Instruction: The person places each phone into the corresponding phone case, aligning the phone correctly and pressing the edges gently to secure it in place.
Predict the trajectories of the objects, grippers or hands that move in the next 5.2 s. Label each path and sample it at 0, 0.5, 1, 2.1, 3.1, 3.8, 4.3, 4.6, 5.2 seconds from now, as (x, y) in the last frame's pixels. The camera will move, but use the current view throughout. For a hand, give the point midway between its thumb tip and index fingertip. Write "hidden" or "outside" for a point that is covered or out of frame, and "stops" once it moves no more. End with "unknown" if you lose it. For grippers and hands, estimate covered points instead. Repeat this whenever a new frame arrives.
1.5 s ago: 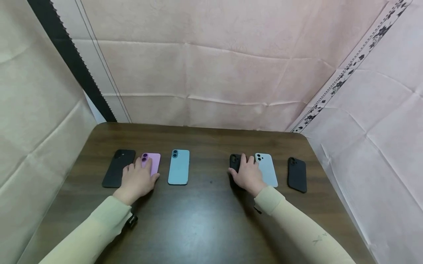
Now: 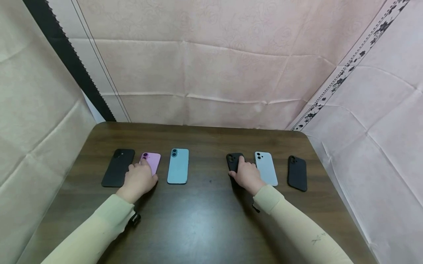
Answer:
pink phone: (147, 169) (148, 168) (147, 168) (146, 173) (165, 167) (176, 171) (184, 169) (189, 171) (195, 171)
black phone case: (238, 169) (237, 168) (237, 168) (242, 166) (241, 173) (230, 168) (223, 167) (220, 167) (215, 169)
left hand: (147, 169) (149, 169) (148, 167) (145, 165) (165, 159) (168, 161) (176, 160) (180, 160) (186, 161)
right hand: (233, 165) (232, 164) (232, 164) (237, 162) (243, 165) (232, 160) (226, 160) (223, 160) (217, 163)

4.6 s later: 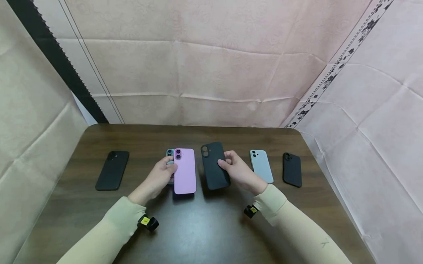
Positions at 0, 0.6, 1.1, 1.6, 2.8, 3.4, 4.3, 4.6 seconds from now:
pink phone: (185, 171) (191, 171) (192, 171) (190, 172) (188, 171) (190, 172) (198, 173) (198, 172)
black phone case: (215, 166) (211, 168) (207, 170) (204, 172) (201, 171) stops
left hand: (175, 160) (182, 162) (184, 161) (187, 162) (187, 162) (191, 163) stops
right hand: (219, 159) (213, 162) (210, 165) (207, 166) stops

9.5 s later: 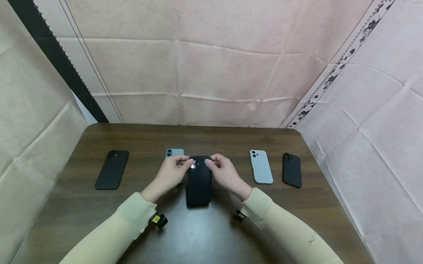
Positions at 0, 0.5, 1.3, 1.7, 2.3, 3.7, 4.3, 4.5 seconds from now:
pink phone: (199, 180) (199, 180) (199, 181) (197, 181) (197, 181) (203, 170) (206, 168) (206, 167)
black phone case: (199, 180) (199, 180) (199, 181) (197, 181) (197, 181) (203, 170) (206, 168) (206, 167)
left hand: (191, 160) (191, 160) (191, 162) (189, 158) (191, 159) (197, 166) (197, 171) (196, 172)
right hand: (205, 162) (204, 163) (204, 162) (204, 163) (204, 163) (211, 154) (215, 152) (214, 152)

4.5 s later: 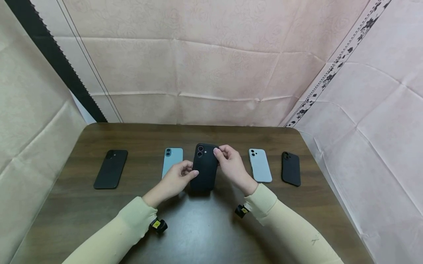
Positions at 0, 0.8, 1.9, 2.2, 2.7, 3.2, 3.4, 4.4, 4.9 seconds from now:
left hand: (195, 171) (196, 179) (196, 179) (195, 180) (194, 182) (195, 180) (195, 172) stops
right hand: (213, 151) (215, 150) (215, 149) (215, 149) (214, 149) (214, 150) (213, 151) (208, 156) (206, 160)

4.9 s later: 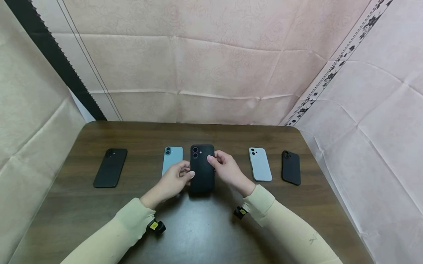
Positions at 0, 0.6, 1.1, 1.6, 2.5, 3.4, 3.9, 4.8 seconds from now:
pink phone: (202, 169) (195, 157) (195, 157) (196, 159) (200, 168) (199, 173) (202, 176) (204, 178)
black phone case: (202, 169) (195, 157) (195, 157) (196, 159) (200, 168) (199, 173) (202, 176) (204, 178)
left hand: (192, 172) (186, 161) (185, 160) (186, 163) (188, 166) (188, 171) (193, 174) (196, 176)
right hand: (206, 159) (203, 173) (203, 175) (203, 168) (206, 166) (207, 169) (210, 172) (212, 176)

